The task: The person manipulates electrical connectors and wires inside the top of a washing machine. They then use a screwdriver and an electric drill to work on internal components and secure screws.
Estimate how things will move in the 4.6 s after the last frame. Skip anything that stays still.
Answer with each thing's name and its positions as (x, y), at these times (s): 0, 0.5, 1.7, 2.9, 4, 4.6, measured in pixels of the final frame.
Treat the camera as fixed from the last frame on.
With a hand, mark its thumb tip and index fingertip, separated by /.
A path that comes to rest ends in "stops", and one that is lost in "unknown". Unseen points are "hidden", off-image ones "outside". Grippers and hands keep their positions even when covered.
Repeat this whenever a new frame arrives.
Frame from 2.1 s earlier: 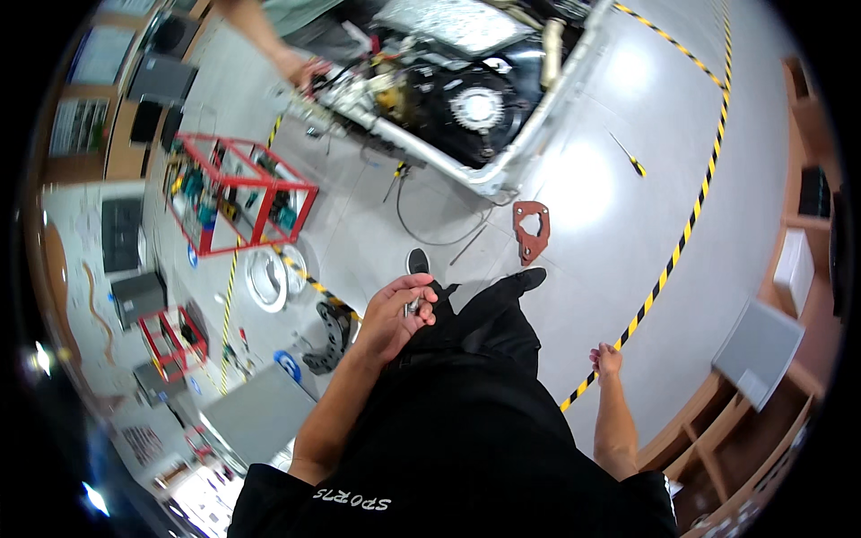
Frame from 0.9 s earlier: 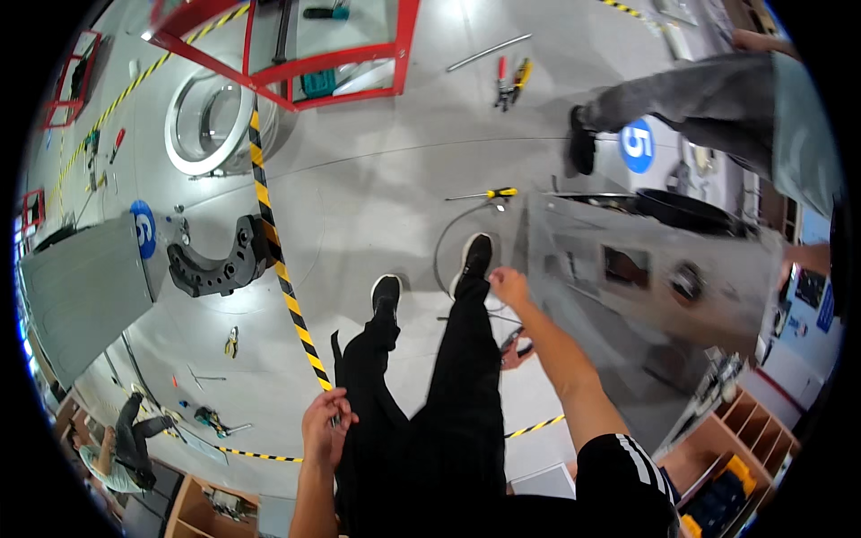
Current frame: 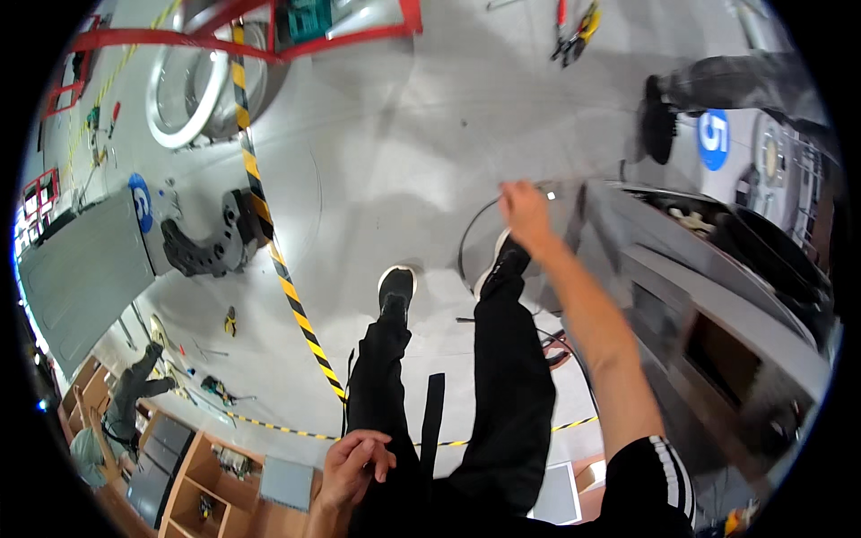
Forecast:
yellow and black screwdriver: (460, 373) (368, 526) (723, 511) (736, 482) (737, 481) (756, 454)
left hand: (368, 440)/(387, 439) outside unknown
right hand: (507, 199)/(509, 194) outside unknown

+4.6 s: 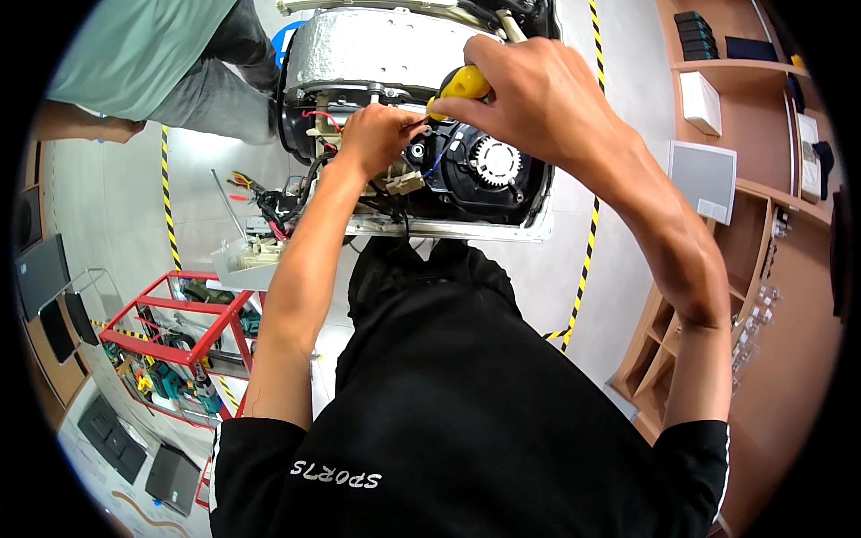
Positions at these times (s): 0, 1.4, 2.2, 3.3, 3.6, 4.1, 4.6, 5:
yellow and black screwdriver: (444, 102) (457, 113) (451, 118) (461, 119) (460, 121) (456, 126) (460, 121) (466, 113)
left hand: (425, 132)/(425, 125) (436, 129)/(443, 122) (438, 128)/(444, 121) (444, 136)/(446, 128) (446, 132)/(452, 127) (449, 135)/(449, 131) (444, 132)/(446, 128) (442, 127)/(448, 123)
right hand: (470, 108)/(485, 77) (486, 122)/(483, 78) (492, 127)/(495, 92) (487, 126)/(521, 110) (496, 128)/(484, 96) (495, 136)/(468, 99) (494, 131)/(490, 101) (465, 111)/(506, 108)

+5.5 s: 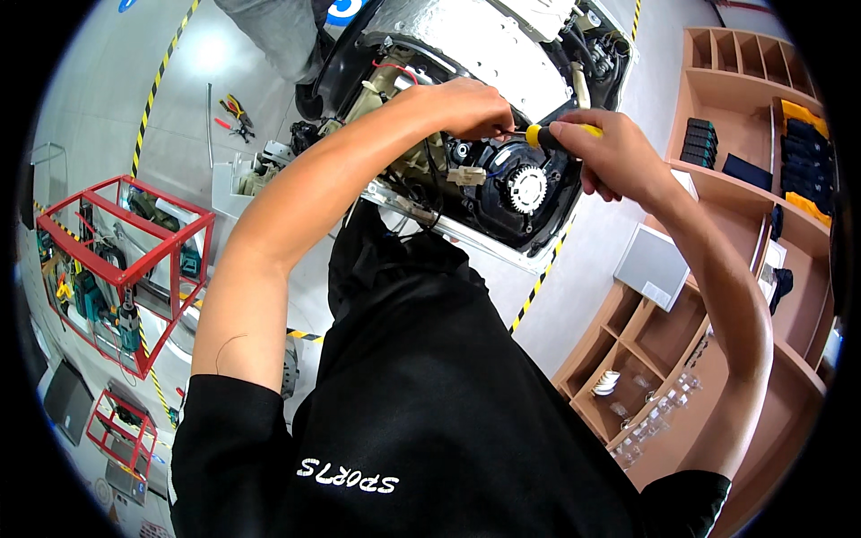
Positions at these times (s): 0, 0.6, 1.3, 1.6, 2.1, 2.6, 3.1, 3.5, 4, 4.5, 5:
yellow and black screwdriver: (541, 136) (542, 142) (550, 151) (547, 142) (530, 140) (537, 140) (544, 141) (535, 154) (520, 158) (523, 161) (541, 166)
left hand: (494, 135)/(491, 135) (499, 141)/(497, 141) (501, 145)/(503, 143) (497, 139)/(496, 141) (482, 142)/(477, 136) (481, 141)/(474, 137) (485, 134)/(479, 129) (474, 134)/(479, 131) (477, 136)/(473, 132) (468, 138)/(471, 131) (478, 145)/(482, 138)
right hand: (563, 135)/(569, 132) (565, 168)/(572, 139) (591, 165)/(587, 150) (558, 152)/(583, 155) (538, 162)/(548, 156) (539, 149)/(552, 188) (547, 140)/(559, 147) (542, 175)/(553, 154) (542, 175)/(546, 166) (526, 183)/(538, 180) (550, 163)/(565, 168)

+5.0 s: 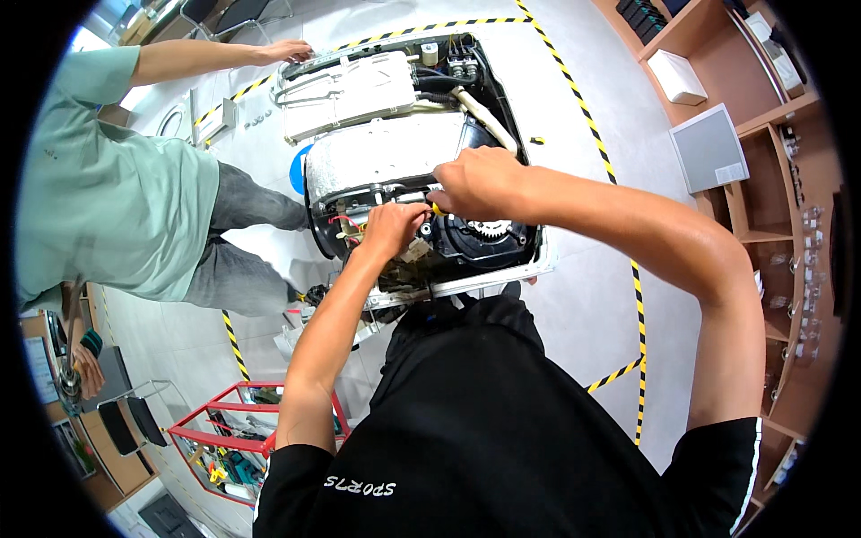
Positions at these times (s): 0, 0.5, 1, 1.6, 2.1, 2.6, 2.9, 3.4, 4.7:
yellow and black screwdriver: (437, 207) (456, 203) (633, 284) (597, 334) (605, 300) (610, 308) (605, 302) (602, 305) (593, 300)
handful of silver screws: hidden hidden hidden hidden (504, 362) (505, 348) (496, 345) (491, 349) (478, 344)
left hand: (427, 218)/(427, 211) (384, 245)/(389, 242) (408, 287)/(416, 275) (463, 311)/(465, 297) (506, 342)/(502, 327) (508, 329)/(508, 314) (499, 327)/(500, 313) (494, 328)/(494, 314) (480, 330)/(481, 315)
right hand: (437, 202)/(460, 189) (482, 214)/(476, 196) (634, 282)/(625, 289) (597, 334)/(591, 343) (604, 302)/(601, 310) (610, 309)/(606, 319) (604, 305)/(601, 314) (602, 307)/(598, 317) (594, 303)/(591, 313)

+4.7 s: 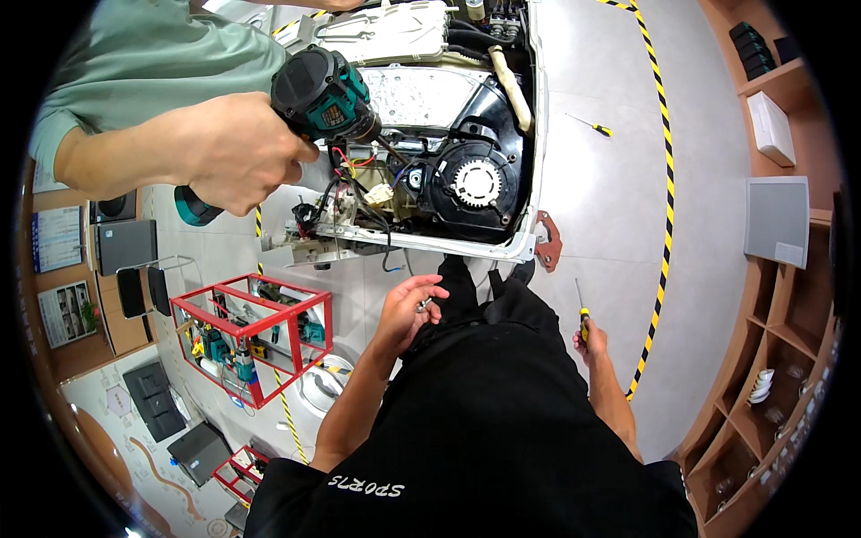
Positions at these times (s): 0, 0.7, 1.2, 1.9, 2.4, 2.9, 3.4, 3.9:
yellow and black screwdriver: (584, 315) (578, 317) (588, 276) (512, 97) (481, 65) (472, 66) stops
handful of silver screws: (422, 305) (416, 288) (415, 290) (402, 289) (381, 296) (381, 297) (397, 284) (460, 268)
left hand: (428, 292)/(438, 280) (422, 285)/(427, 266) (417, 269)/(426, 261) (403, 275)/(409, 265) (380, 289)/(385, 273) (376, 286)/(381, 275) (394, 273)/(401, 260) (453, 258)/(459, 263)
right hand: (587, 318)/(581, 327) (578, 321)/(573, 328) (580, 283)/(580, 294) (523, 120)/(531, 108) (492, 85)/(500, 69) (491, 88)/(498, 70) (496, 146)/(500, 126) (463, 280)/(465, 257)

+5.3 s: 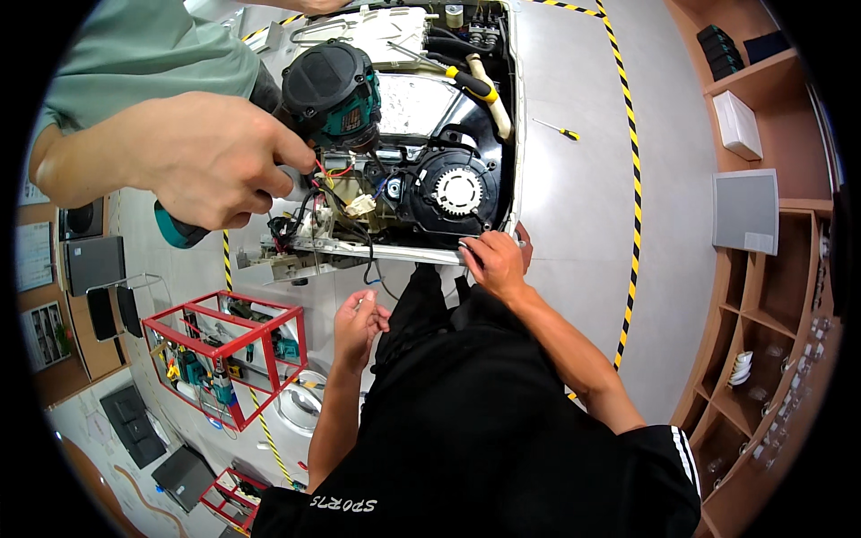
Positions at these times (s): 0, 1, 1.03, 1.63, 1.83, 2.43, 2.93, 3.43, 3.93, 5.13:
handful of silver screws: (361, 304) (392, 267) (395, 267) (437, 276) (438, 285) (446, 288) (442, 287) (444, 290) hidden hidden
teal and black cordless drill: (316, 105) (316, 105) (316, 105) (316, 105) (316, 105) (316, 105) (316, 105) (316, 105) (316, 105) (363, 175)
left hand: (368, 294)/(376, 292) (386, 276)/(396, 257) (387, 274)/(398, 255) (431, 285)/(434, 267) (437, 292)/(439, 276) (441, 292)/(447, 282) (441, 291)/(441, 277) (438, 290)/(440, 283) (366, 260)/(387, 264) (323, 262)/(350, 282)
right hand: (467, 249)/(469, 242) (473, 245)/(473, 232) (474, 245)/(474, 232) (453, 272)/(443, 265) (451, 284)/(442, 277) (456, 289)/(450, 281) (454, 290)/(449, 283) (452, 287)/(442, 281) (389, 306)/(373, 287) (348, 222)/(378, 199)

